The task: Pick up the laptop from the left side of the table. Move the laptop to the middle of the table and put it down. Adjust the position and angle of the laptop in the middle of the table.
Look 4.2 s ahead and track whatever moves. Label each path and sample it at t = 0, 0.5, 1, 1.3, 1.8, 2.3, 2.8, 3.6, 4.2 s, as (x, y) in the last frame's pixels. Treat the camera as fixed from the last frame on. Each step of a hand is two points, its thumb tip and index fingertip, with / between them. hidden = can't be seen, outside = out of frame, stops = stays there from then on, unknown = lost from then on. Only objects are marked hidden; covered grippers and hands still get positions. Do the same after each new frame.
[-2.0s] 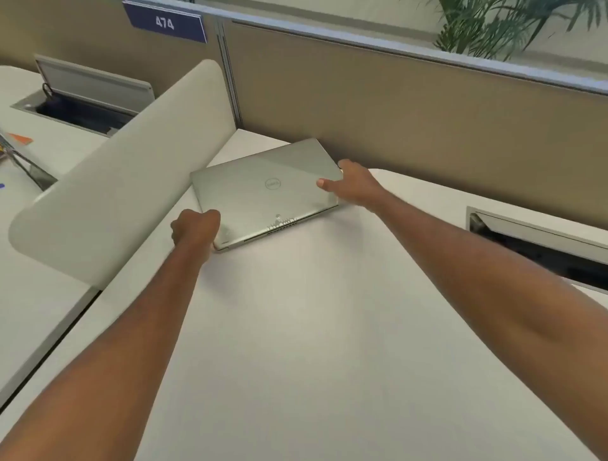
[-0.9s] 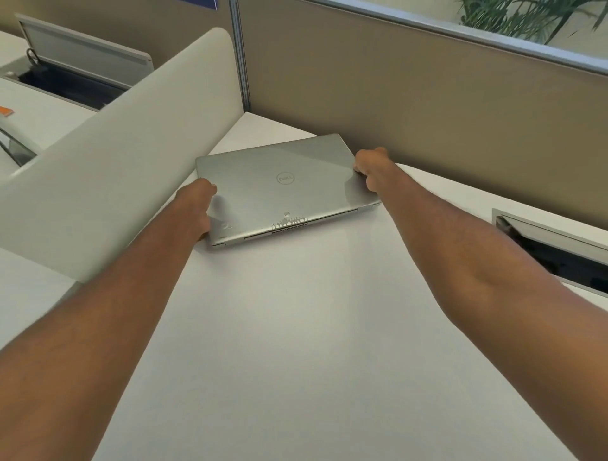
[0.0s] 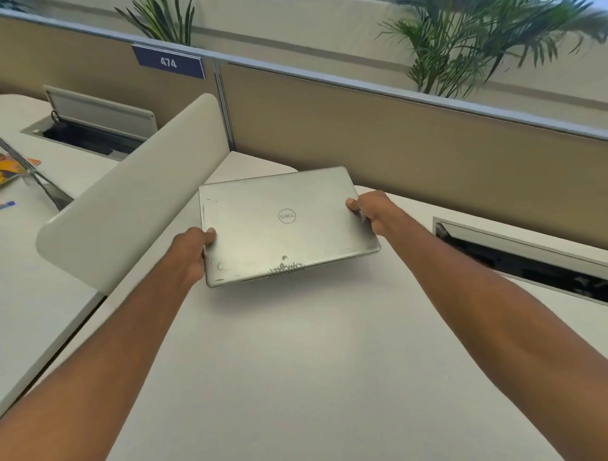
silver Dell laptop: (287, 219) (334, 240) (447, 311) (542, 376) (561, 413) (550, 432) (548, 431) (542, 430) (564, 441)
left hand: (216, 237)/(216, 235) (248, 255)/(249, 251) (336, 304)/(338, 306) (416, 346)/(420, 346) (439, 380)/(440, 364) (440, 400)/(444, 398) (441, 400)/(446, 401) (427, 394)/(428, 409) (528, 362)/(502, 331)
right hand: (346, 204)/(354, 207) (408, 229)/(412, 231) (536, 312)/(531, 315) outside outside outside outside outside outside

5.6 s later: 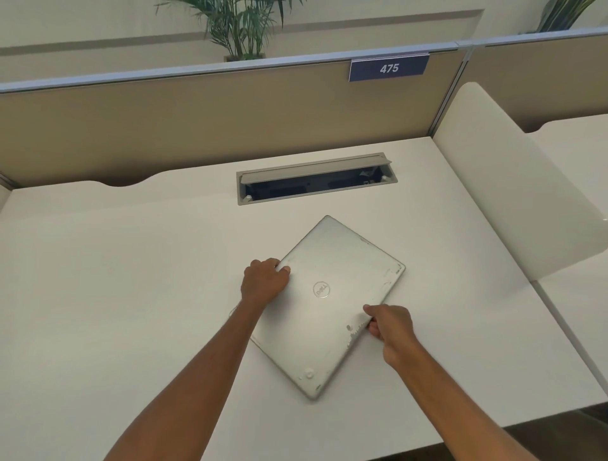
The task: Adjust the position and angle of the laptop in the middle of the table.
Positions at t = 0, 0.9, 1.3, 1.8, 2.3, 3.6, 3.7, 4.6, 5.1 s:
silver Dell laptop: (321, 292) (321, 291) (321, 291) (322, 291) (321, 288) (316, 279) stops
left hand: (285, 267)/(279, 264) (281, 318)/(276, 321) (283, 298)/(262, 285) (299, 248)/(285, 234) (294, 246)/(276, 237) (252, 308)/(243, 305) (252, 314)/(246, 304) (259, 346)/(242, 320) (259, 345)/(242, 320)
right hand: (365, 311)/(368, 318) (355, 271)/(375, 269) (360, 290)/(380, 278) (363, 384)/(367, 377) (366, 360)/(366, 360) (377, 267)/(388, 275) (376, 264)/(387, 268) (385, 327)/(396, 286) (387, 326)/(397, 287)

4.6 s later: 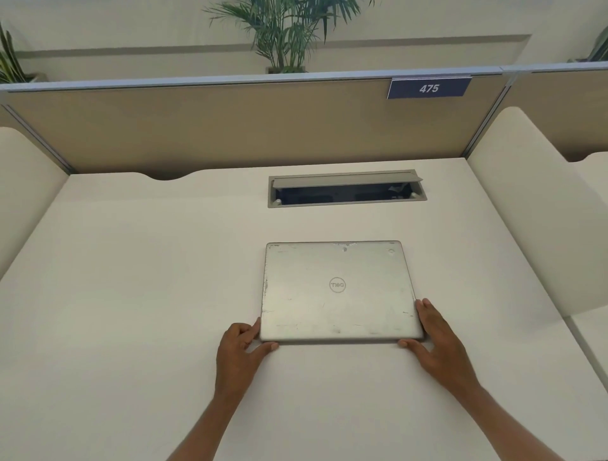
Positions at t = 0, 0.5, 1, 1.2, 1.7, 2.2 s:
left hand: (276, 345)/(262, 318) (276, 344)/(261, 318) (276, 345)/(263, 322) (276, 345)/(262, 319) (276, 344)/(263, 316) (286, 322)/(255, 303)
right hand: (402, 343)/(417, 303) (404, 342)/(418, 304) (404, 335)/(419, 303) (405, 337)/(419, 303) (401, 336)/(417, 304) (395, 322)/(415, 290)

